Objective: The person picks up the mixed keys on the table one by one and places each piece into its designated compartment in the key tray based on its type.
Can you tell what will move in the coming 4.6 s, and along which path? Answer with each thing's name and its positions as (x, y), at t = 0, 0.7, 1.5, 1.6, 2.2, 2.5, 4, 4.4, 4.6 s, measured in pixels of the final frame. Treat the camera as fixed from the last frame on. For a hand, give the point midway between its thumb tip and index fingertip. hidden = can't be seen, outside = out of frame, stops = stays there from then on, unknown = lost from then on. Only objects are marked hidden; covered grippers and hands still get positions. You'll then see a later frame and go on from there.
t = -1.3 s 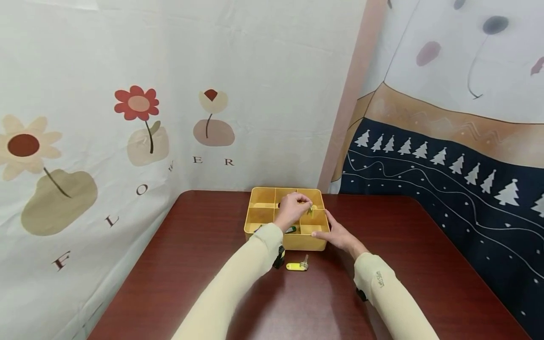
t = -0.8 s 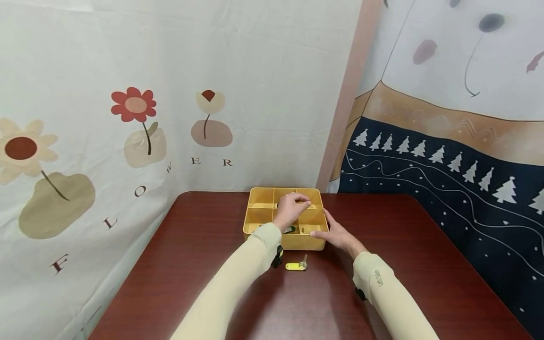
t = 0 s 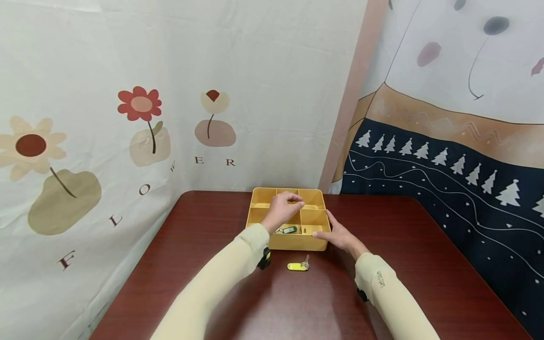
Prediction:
left hand: (296, 203) (293, 216) (290, 242) (291, 246) (298, 264) (299, 265) (299, 268) (298, 261) (296, 256)

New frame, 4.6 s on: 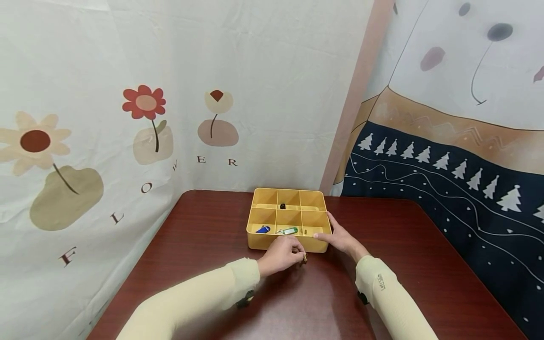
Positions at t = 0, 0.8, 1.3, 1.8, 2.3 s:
key with yellow tag: (304, 261) (298, 242) (300, 228) (306, 211) (309, 210)
left hand: (297, 257) (291, 235) (293, 219) (300, 205) (304, 203)

